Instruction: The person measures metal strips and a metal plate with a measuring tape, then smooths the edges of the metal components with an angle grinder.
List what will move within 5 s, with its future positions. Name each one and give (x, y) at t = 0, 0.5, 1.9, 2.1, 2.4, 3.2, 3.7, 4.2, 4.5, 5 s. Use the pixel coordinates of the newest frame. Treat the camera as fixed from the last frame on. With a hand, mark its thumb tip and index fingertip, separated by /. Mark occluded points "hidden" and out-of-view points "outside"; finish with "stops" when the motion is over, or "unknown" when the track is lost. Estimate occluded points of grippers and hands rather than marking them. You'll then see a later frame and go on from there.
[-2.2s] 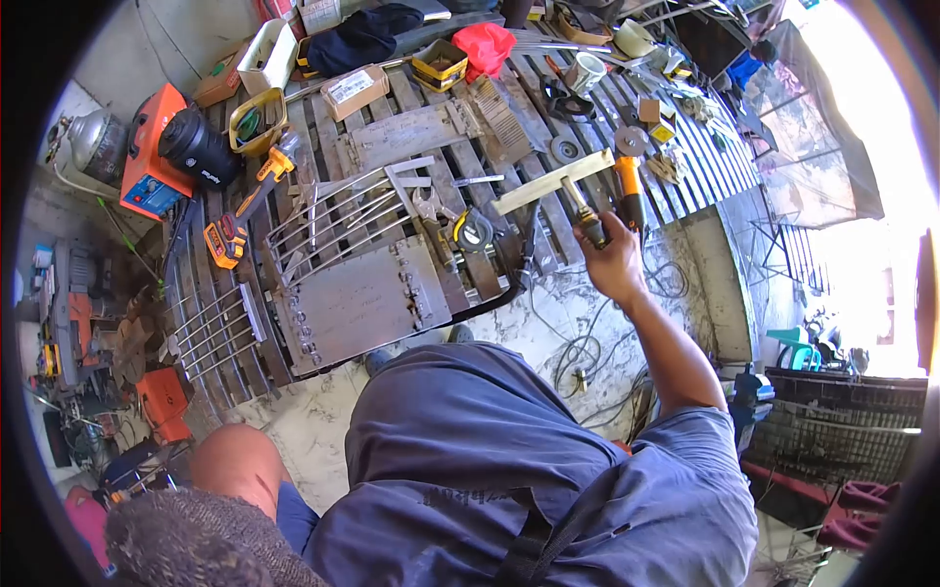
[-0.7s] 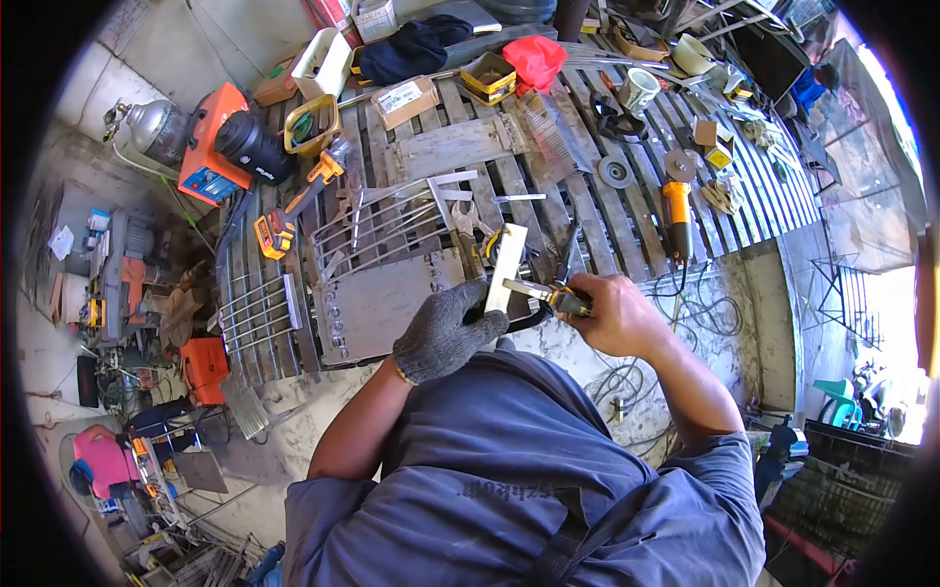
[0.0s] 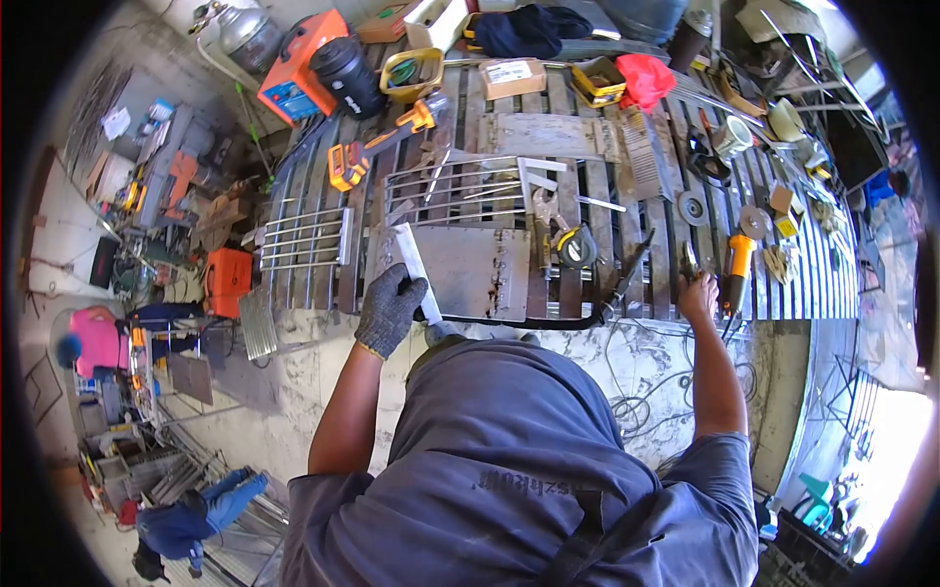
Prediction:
flat metal strip: (417, 273) (430, 295) (437, 289) stops
welded metal rod grid: (458, 191) (458, 191) (430, 269) (428, 273) (433, 269) (432, 263) (431, 266) (437, 263) (439, 265) (414, 245)
left hand: (423, 284)/(420, 283) (434, 303)/(431, 298) (427, 303)/(436, 250) (424, 304)/(435, 252) (425, 299)/(439, 248) (432, 296)/(433, 242) (432, 301)/(436, 245) (437, 293)/(448, 242) (366, 272)/(368, 247) (367, 278)/(376, 250)
right hand: (681, 275)/(703, 275) (682, 280)/(703, 270) (502, 317)/(506, 286) (471, 310)/(471, 274) (460, 314)/(457, 271) (462, 299)/(451, 262) (463, 299)/(453, 263) (475, 290)/(465, 263) (474, 286)/(469, 262) (391, 257)/(411, 208)

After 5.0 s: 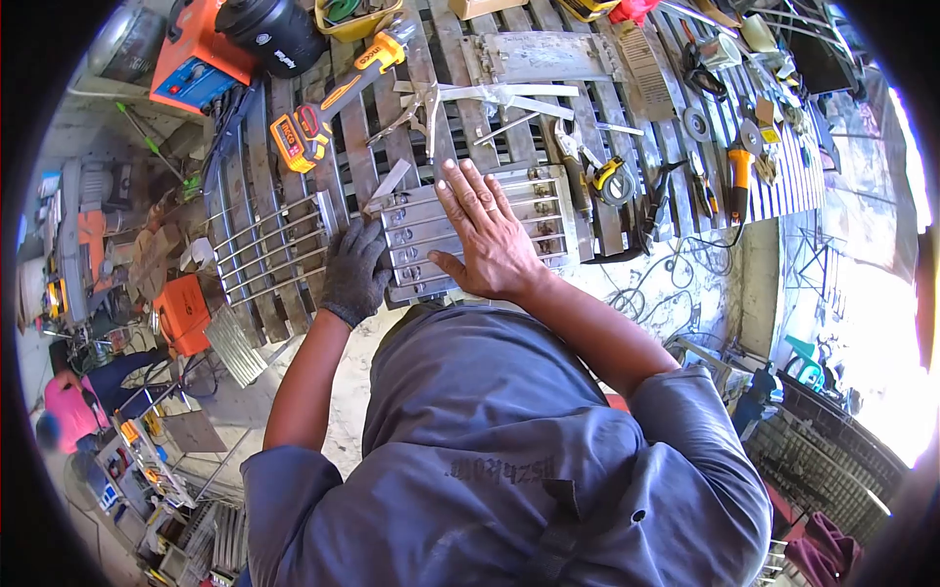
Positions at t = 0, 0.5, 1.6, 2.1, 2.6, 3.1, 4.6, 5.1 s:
flat metal strip: (491, 268) (491, 268) (491, 268) (491, 268) (501, 254) (484, 261) (425, 294) (418, 156)
welded metal rod grid: (474, 232) (466, 233) (420, 230) (453, 243) (488, 229) (493, 227) (480, 235) (480, 235)
left hand: (385, 274)/(385, 236) (387, 270)/(385, 236) (381, 255)/(365, 227) (365, 259)/(355, 233) (472, 291)/(479, 248) (469, 283)/(477, 239) (382, 293)/(382, 287) (380, 173)/(367, 160)
right hand: (439, 252)/(449, 182) (447, 232)/(461, 173) (414, 216)/(434, 157) (499, 261)/(495, 234) (518, 297)/(505, 270) (502, 294)/(491, 270) (578, 301)/(574, 289) (575, 307)/(572, 291)

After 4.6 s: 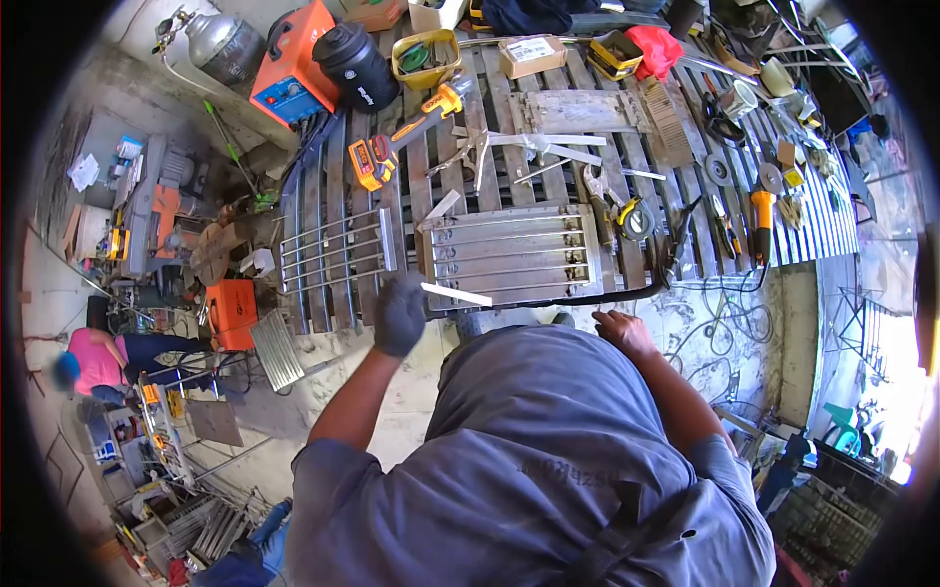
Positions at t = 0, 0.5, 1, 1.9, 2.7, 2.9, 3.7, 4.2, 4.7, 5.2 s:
flat metal strip: (457, 295) (466, 187) stops
welded metal rod grid: (511, 252) (511, 252) (505, 255) (450, 208) (417, 107) (487, 56) (505, 251) (500, 251) (513, 237) (526, 252)
rectangular metal plate with welded stops: (511, 257) (511, 257) (512, 259) (459, 208) (415, 115) (464, 61) (498, 248) (495, 249) (500, 239) (516, 253)
left hand: (420, 288)/(421, 283) (433, 196)/(424, 184) (432, 301)/(425, 281) (446, 218)/(485, 217) (391, 82)/(427, 109) (437, 68)/(470, 60) (507, 227)/(515, 226) (531, 239)/(522, 214) (524, 232)/(521, 228) (539, 251)/(534, 249)
right hand: (599, 328)/(596, 316) (594, 329)/(591, 313) (514, 289)/(505, 264) (499, 243)/(495, 219) (474, 251)/(498, 211) (485, 189)/(524, 175) (478, 251)/(496, 257) (457, 257)/(484, 229) (630, 239)/(653, 213) (636, 241)/(664, 229)

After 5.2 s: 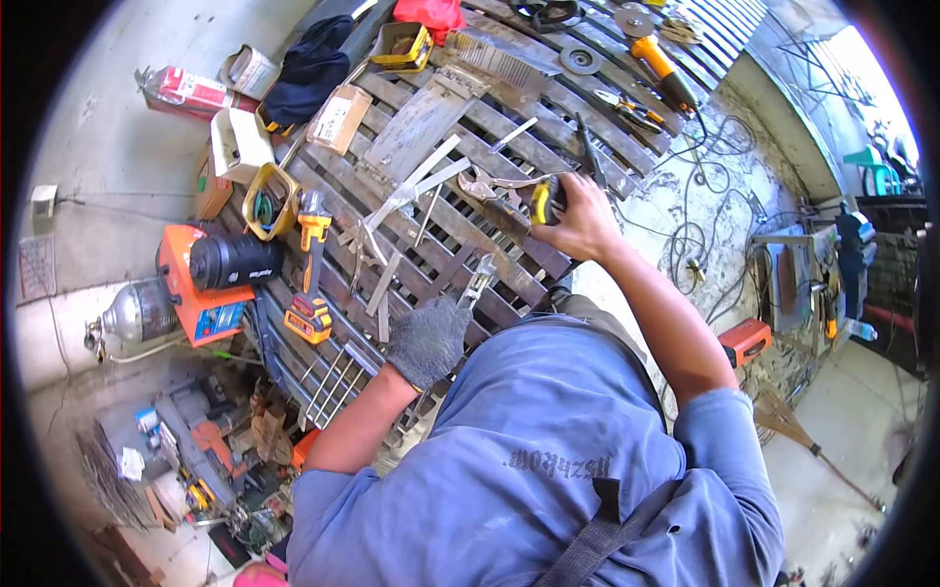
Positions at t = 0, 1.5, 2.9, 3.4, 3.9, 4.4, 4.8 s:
yellow and black tape measure: (549, 201) (615, 355) (590, 389) (582, 393) (580, 388) stops
left hand: (461, 319)/(459, 316) (446, 282)/(438, 273) (486, 308)/(495, 277) stops
right hand: (540, 230)/(560, 188) (584, 361)/(602, 346) (578, 373)/(580, 376) (574, 376)/(576, 375) (570, 370)/(571, 370) stops

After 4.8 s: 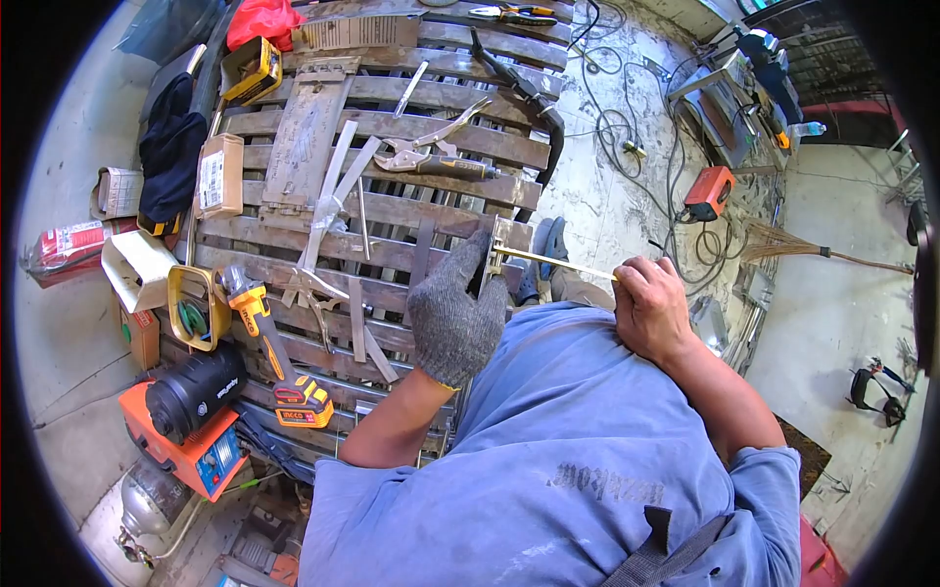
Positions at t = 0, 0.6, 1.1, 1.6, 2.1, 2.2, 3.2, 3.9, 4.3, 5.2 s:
welded metal rod grid: (482, 311) (479, 308) (478, 308) (505, 294) (499, 322) stops
rectangular metal plate with welded stops: (476, 311) (473, 308) (472, 308) (499, 295) (492, 320) stops
yellow and black tape measure: (640, 293) (642, 292) (642, 292) (674, 319) (668, 298) (669, 297) (759, 325) (776, 337) (780, 347) (781, 346)
short metal rod: (363, 219) (363, 219) (363, 219) (363, 219) (363, 219) (361, 196) (378, 164) (706, 226) (715, 234) (715, 228)
left hand: (497, 275)/(485, 234) (495, 276)/(484, 235) (495, 277)/(483, 235) (514, 284)/(491, 250) (374, 206)/(361, 199) (366, 201)/(352, 197) (382, 171)/(377, 164) (670, 229)/(674, 221) (685, 228)/(680, 245) (682, 218)/(684, 241)
right hand: (620, 286)/(619, 280) (621, 283)/(620, 278) (621, 281)/(620, 276) (665, 288)/(660, 298) (658, 271)/(653, 278) (659, 269)/(653, 276) (734, 252)/(738, 283) (755, 254)/(751, 281) (765, 264)/(759, 290) (765, 262)/(761, 289)

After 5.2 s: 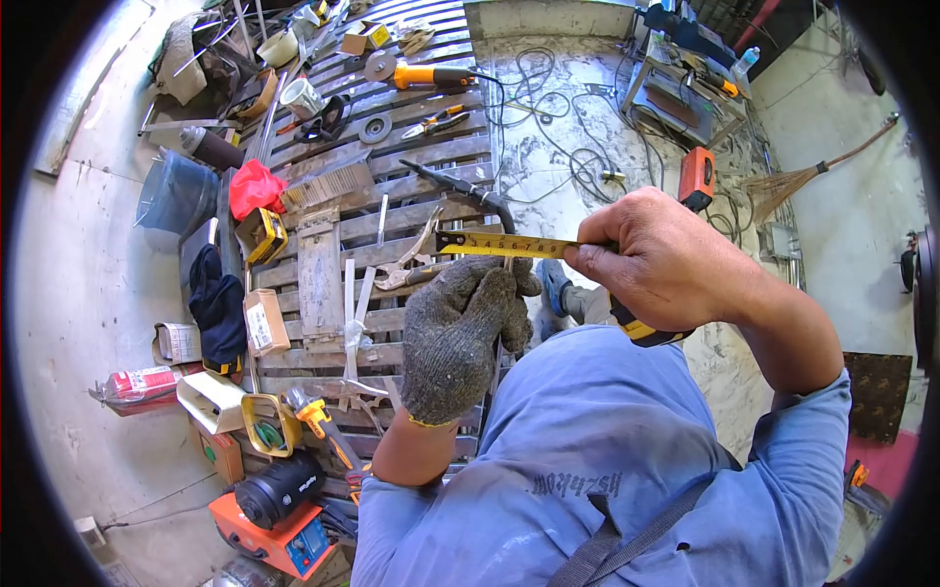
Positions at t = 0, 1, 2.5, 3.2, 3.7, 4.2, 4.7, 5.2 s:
short metal rod: (508, 264) (506, 273) (424, 317) (519, 326) (514, 338) (504, 347) (494, 351) (488, 360)
left hand: (498, 267)/(524, 276) (501, 270)/(523, 276) (440, 314)/(441, 295) (508, 317)/(510, 310) (502, 327)/(507, 321) (503, 333)/(508, 325) (499, 331)/(506, 328) (496, 327)/(502, 326)
right hand: (576, 259)/(611, 275) (578, 261)/(612, 279) (605, 249)/(615, 266) (623, 264)/(628, 273) (624, 263)/(631, 274) (618, 268)/(626, 276) stops

